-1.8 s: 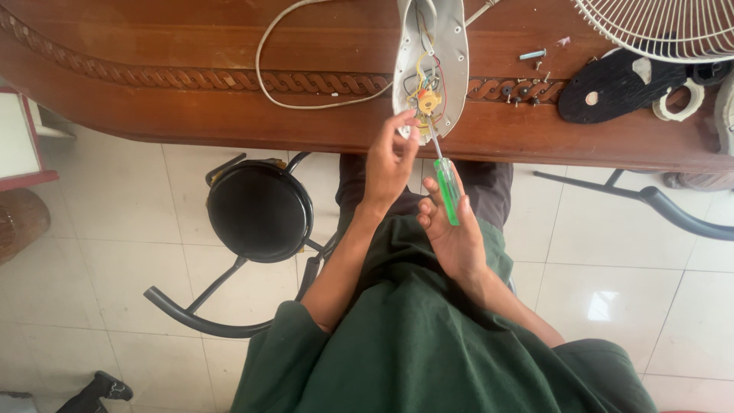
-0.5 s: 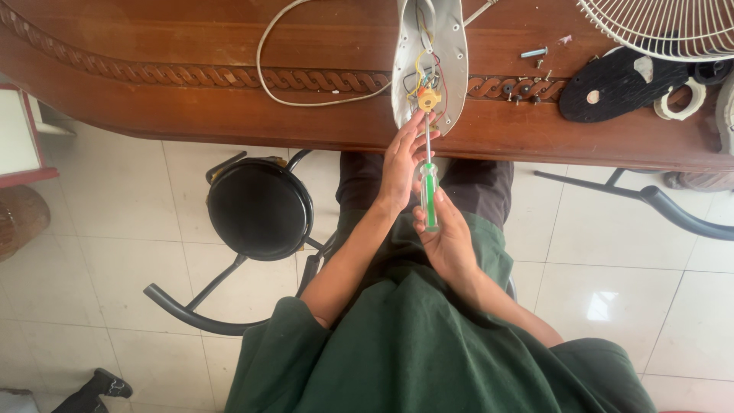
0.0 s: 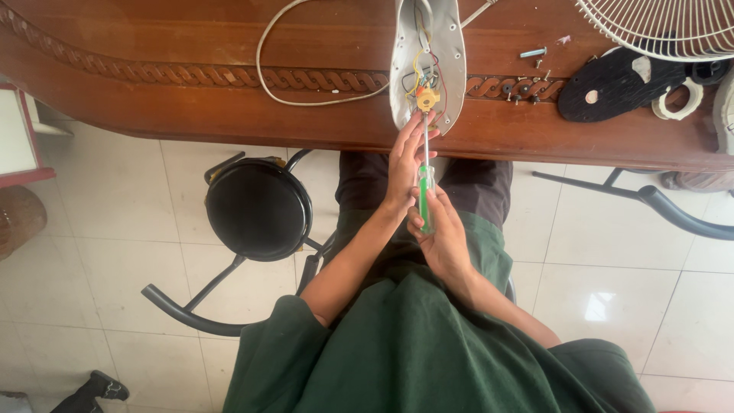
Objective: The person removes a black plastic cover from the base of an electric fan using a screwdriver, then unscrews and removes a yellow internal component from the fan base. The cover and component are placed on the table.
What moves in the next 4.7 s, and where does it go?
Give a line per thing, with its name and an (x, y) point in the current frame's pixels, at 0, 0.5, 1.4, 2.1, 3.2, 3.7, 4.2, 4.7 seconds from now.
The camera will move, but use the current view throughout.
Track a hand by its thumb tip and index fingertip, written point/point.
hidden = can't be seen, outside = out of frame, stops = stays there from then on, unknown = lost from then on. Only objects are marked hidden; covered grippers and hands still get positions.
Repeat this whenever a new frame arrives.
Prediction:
right hand: (432, 193)/(419, 185) (437, 199)/(418, 178) (435, 189)/(415, 187) (439, 192)/(415, 177) (435, 194)/(412, 178) (437, 192)/(422, 180) (450, 194)/(433, 165) (438, 198)/(436, 163)

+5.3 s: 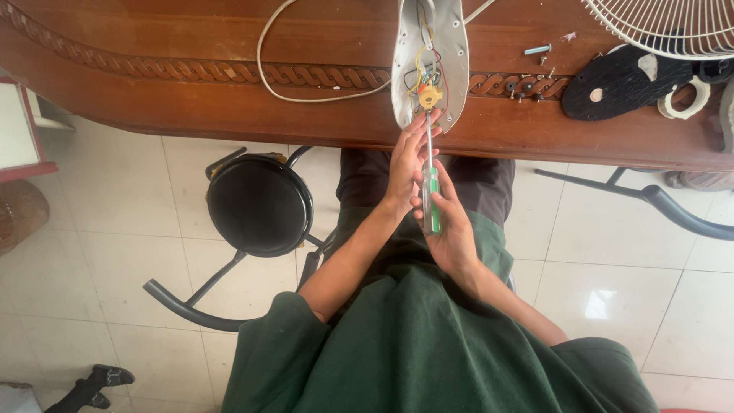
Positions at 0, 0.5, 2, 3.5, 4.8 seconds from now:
green-handled screwdriver: (430, 180) (430, 181) (443, 194) (480, 157) (480, 161)
small metal screw: (429, 111) (429, 112) (442, 118) (495, 89) (495, 95)
left hand: (415, 130)/(427, 112) (416, 130)/(428, 114) (429, 139)/(435, 124) (493, 133)/(484, 98) (492, 131)/(483, 95)
right hand: (436, 196)/(435, 161) (435, 195)/(434, 162) (443, 217)/(448, 177) (476, 175)/(487, 147) (481, 177)/(487, 148)

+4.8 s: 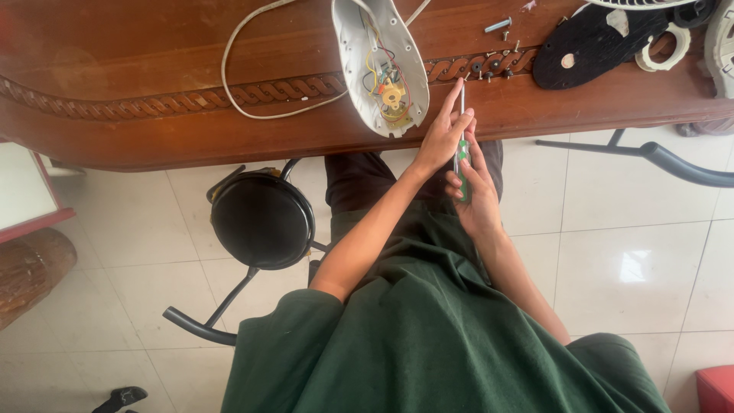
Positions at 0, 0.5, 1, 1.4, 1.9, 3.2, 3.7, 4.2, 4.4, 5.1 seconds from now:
green-handled screwdriver: (463, 147) (461, 155) (436, 169) (414, 163) (407, 159) (406, 144) (404, 137) (403, 155) (403, 159) (399, 155)
left hand: (471, 114)/(458, 78) (468, 124)/(457, 88) (435, 134)/(418, 93) (405, 125)/(391, 89) (388, 115)/(378, 83) (390, 94)/(374, 59) (398, 99)/(378, 63) (388, 115)/(404, 97) (386, 113)/(409, 100) (385, 107)/(409, 96)
right hand: (464, 163)/(468, 132) (462, 171)/(466, 141) (452, 192)/(440, 157) (429, 185)/(419, 156) (423, 181)/(410, 151) (420, 165)/(412, 133) (417, 154)/(407, 126) (425, 177)/(408, 147) (421, 183)/(409, 148) (413, 176)/(403, 141)

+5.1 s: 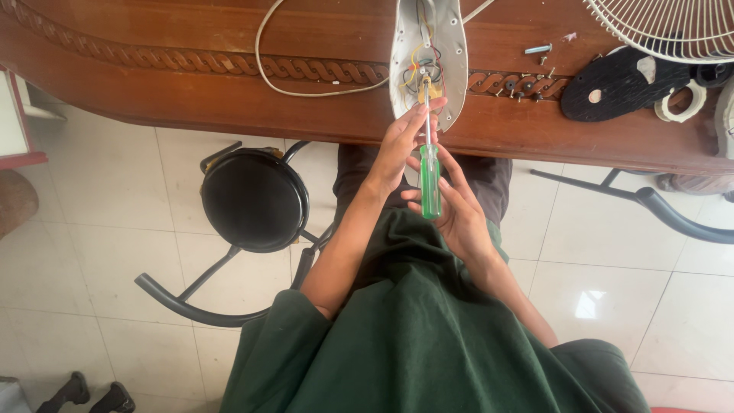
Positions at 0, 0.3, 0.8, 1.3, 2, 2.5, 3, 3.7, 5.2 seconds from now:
green-handled screwdriver: (429, 157) (429, 155) (424, 147) (440, 141) (433, 141) (427, 143) (431, 145) (433, 145) (424, 149)
left hand: (424, 108)/(445, 102) (424, 106)/(446, 100) (421, 100)/(442, 97) (423, 96)/(443, 97) (425, 94)/(451, 90) (425, 100)/(441, 104) (424, 103)/(443, 102) (424, 117)/(442, 127) (415, 132)/(448, 113)
right hand: (444, 179)/(436, 145) (442, 178)/(436, 144) (440, 167)/(408, 147) (459, 157)/(434, 133) (455, 151)/(425, 141) (442, 153)/(419, 147) (445, 172)/(419, 157) (453, 160)/(422, 158) (438, 168)/(406, 150)

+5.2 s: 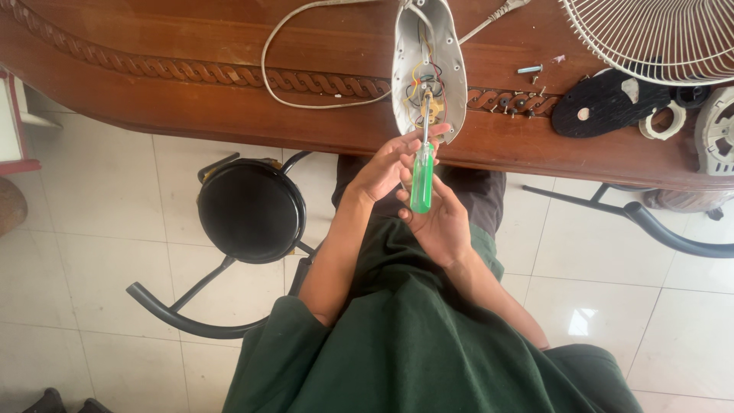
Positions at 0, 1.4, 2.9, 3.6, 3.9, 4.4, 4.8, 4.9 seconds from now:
left hand: (417, 143)/(447, 126) (419, 138)/(444, 141) (419, 138)/(436, 137) (419, 134)/(434, 136) (417, 130)/(437, 132) (414, 121)/(434, 125) (413, 120)/(420, 108) (412, 119)/(417, 102)
right hand: (438, 178)/(407, 160) (437, 181)/(417, 181) (439, 185)/(411, 171) (438, 178)/(406, 172) (437, 185)/(411, 169) (438, 181)/(416, 179) (441, 178)/(408, 171) (442, 178)/(409, 172)

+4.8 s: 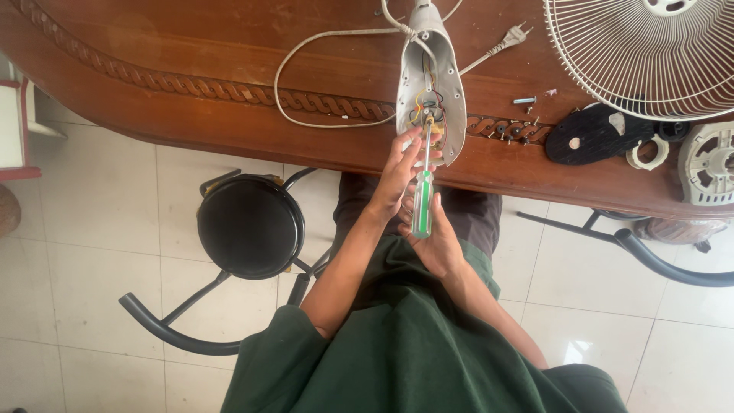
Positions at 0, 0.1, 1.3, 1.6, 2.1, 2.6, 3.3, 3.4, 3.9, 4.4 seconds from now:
right hand: (441, 194)/(409, 187) (441, 195)/(410, 189) (440, 191)/(410, 192) (434, 193)/(403, 183) (430, 202)/(401, 180) (422, 204)/(403, 179) (422, 202)/(400, 179) (423, 204)/(401, 180) (427, 200)/(408, 186) (431, 194)/(404, 182)

